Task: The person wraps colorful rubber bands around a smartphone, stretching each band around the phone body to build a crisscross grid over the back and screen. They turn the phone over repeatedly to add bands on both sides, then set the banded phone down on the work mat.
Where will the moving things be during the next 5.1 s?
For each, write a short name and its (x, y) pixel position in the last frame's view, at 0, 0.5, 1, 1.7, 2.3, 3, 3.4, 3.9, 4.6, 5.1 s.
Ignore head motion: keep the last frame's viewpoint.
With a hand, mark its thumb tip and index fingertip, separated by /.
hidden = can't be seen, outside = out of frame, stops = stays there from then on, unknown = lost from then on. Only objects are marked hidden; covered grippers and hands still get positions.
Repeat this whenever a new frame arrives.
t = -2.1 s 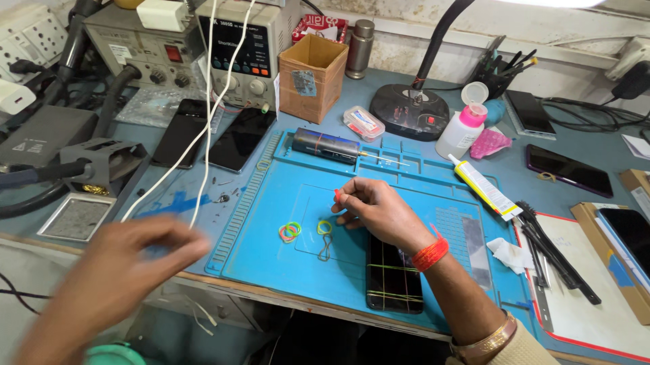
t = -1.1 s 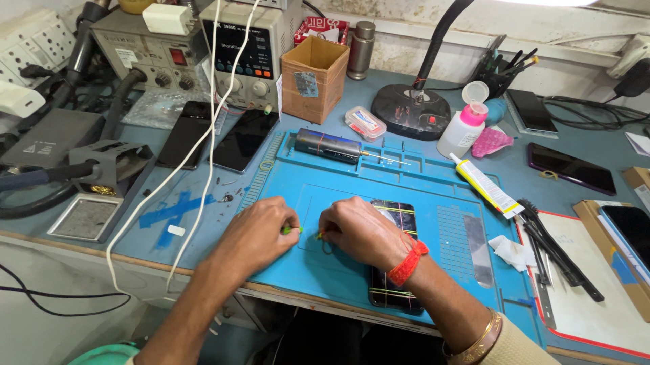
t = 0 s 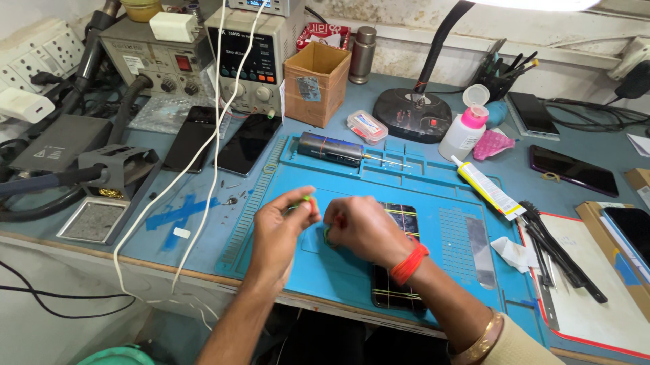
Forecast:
bunch of colorful rubber bands: (309, 202) (320, 215) (317, 221) (282, 213) (292, 195) (302, 176) (384, 198) (399, 208) hidden hidden
left hand: (308, 205)/(313, 192) (300, 201)/(328, 192) (304, 199)/(330, 187) (260, 196)/(282, 176) (270, 189)/(288, 196) (306, 175)/(303, 174) (396, 192)/(387, 191) (388, 185)/(391, 172) (308, 108)/(324, 138) (311, 6)/(307, 28)
right hand: (332, 233)/(330, 224) (324, 227)/(316, 205) (323, 210)/(336, 203) (333, 241)/(337, 237) (331, 191)/(331, 185) (371, 186)/(369, 178) (406, 182)/(379, 174) (415, 186)/(396, 176) (478, 209)/(416, 185) (475, 244)/(417, 239)

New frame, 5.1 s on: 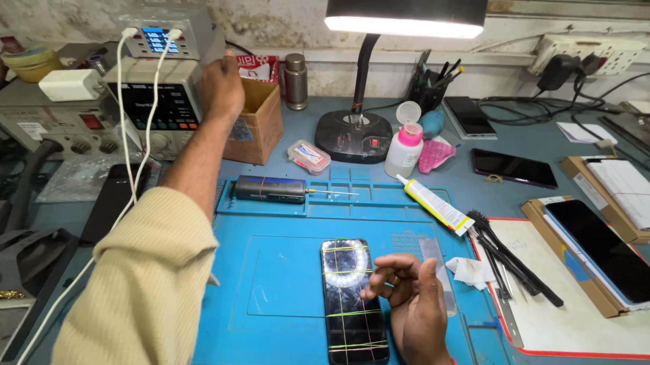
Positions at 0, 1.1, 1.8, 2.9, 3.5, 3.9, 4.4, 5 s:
smartphone wrapped in rubber bands: (352, 302) (351, 272) (366, 274) (356, 264) (326, 237) stops
left hand: (233, 40)/(235, 62) (346, 244)/(336, 209) (363, 239)/(350, 232) (366, 256)/(363, 234) (310, 213)/(315, 201) (316, 216)/(321, 203) (312, 214)/(318, 203) (305, 212)/(315, 200)
right hand: (437, 260)/(381, 264) (369, 282)/(390, 225) (388, 243)/(383, 231) (393, 246)/(389, 213) (353, 278)/(357, 245) (361, 273)/(360, 250) (361, 281)/(359, 248) (365, 291)/(361, 245)

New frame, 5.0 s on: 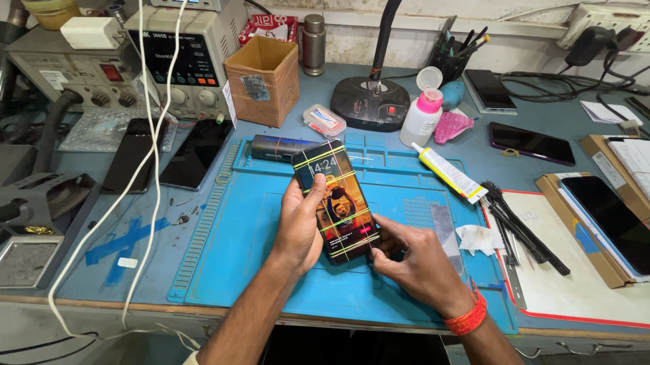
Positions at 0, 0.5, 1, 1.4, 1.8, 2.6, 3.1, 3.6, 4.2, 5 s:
smartphone wrapped in rubber bands: (337, 201) (335, 201) (340, 201) (354, 208) (363, 206) (357, 199) (357, 204) (349, 206) (360, 213) (358, 217)
left hand: (319, 174)/(328, 165) (314, 171)/(327, 163) (310, 173)/(316, 141) (351, 194)/(332, 145) (365, 210)/(343, 147) (358, 221)/(336, 153) (344, 205)/(337, 162) (360, 224)/(321, 149) (349, 196)/(337, 158) (313, 168)/(326, 172)
right hand: (372, 255)/(371, 212) (371, 261)/(372, 211) (346, 265)/(361, 202) (356, 255)/(352, 210) (365, 252)/(351, 217) (355, 256)/(367, 205) (345, 261)/(377, 202) (359, 261)/(351, 220) (395, 227)/(359, 230) (392, 233)/(356, 236)

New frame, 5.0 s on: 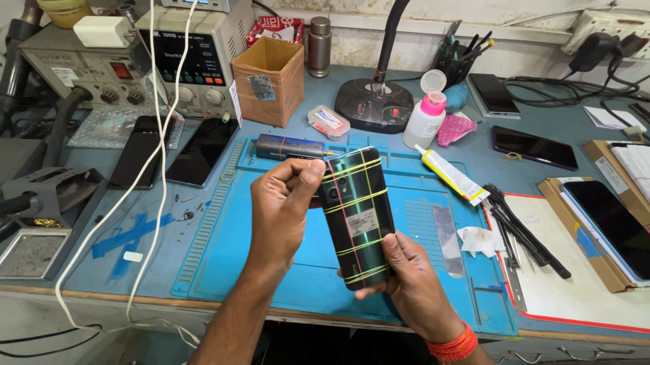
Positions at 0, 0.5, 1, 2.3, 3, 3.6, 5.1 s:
smartphone wrapped in rubber bands: (360, 217) (375, 221) (358, 227) (366, 246) (357, 244) (365, 245) (361, 240)
left hand: (317, 167)/(329, 171) (370, 215)/(338, 147) (362, 204)/(327, 155) (324, 188)/(384, 164) (328, 169)/(361, 177) (333, 188)/(359, 170) (330, 171)/(352, 184)

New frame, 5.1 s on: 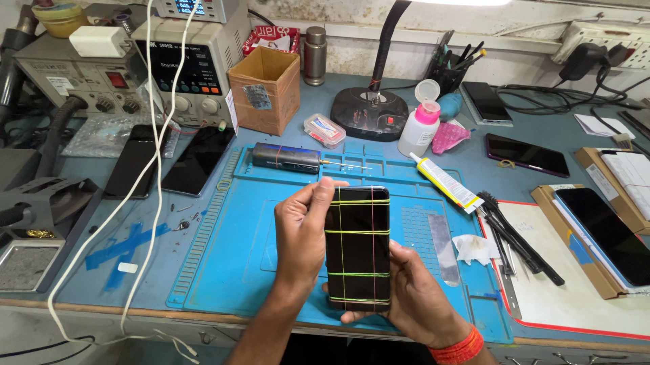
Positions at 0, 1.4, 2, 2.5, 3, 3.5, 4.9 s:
smartphone wrapped in rubber bands: (357, 248) (361, 249) (335, 241) (338, 242) (348, 248) (331, 231) (304, 221)
left hand: (326, 180)/(348, 193) (319, 186)/(348, 192) (308, 200)/(320, 167) (327, 202)/(333, 166) (337, 206)/(345, 167) (299, 190)/(318, 160) (234, 213)/(281, 166)
right hand: (394, 243)/(347, 239) (397, 243)/(348, 238) (359, 263)/(401, 201) (336, 260)/(382, 184) (342, 245)/(394, 168) (331, 282)/(376, 197) (357, 260)/(358, 225)

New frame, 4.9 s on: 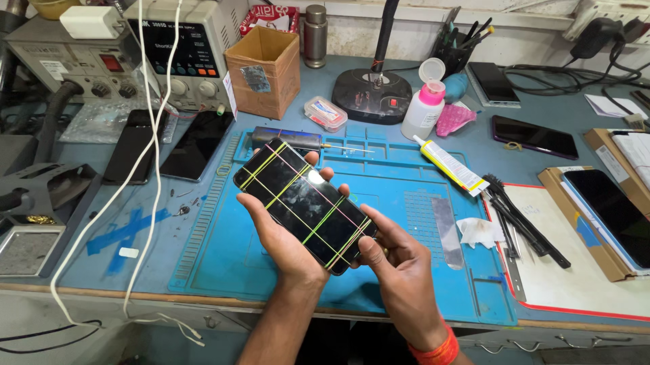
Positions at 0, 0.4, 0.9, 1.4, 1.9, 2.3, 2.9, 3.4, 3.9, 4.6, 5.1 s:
smartphone wrapped in rubber bands: (306, 206) (320, 209) (334, 215) (339, 221) (365, 235) (360, 231) (363, 230) (373, 230) (382, 232) (391, 232) (401, 228)
left hand: (234, 198)/(281, 151) (284, 175)/(304, 165) (316, 185)/(320, 170) (338, 193)/(337, 173) (368, 203)/(366, 182) (366, 201)/(362, 181) (370, 210)/(362, 180) (389, 227)/(383, 187) (396, 231)/(391, 197) (405, 232)/(397, 201) (415, 232)/(409, 193)
right hand: (359, 245)/(361, 210) (374, 238)/(364, 224) (376, 240)/(377, 248) (372, 228)/(379, 214) (397, 201)/(401, 184) (394, 202)/(399, 182) (407, 196)/(405, 175) (393, 197)/(392, 197) (392, 205)/(375, 196) (397, 200)/(388, 200) (402, 197)/(390, 204)

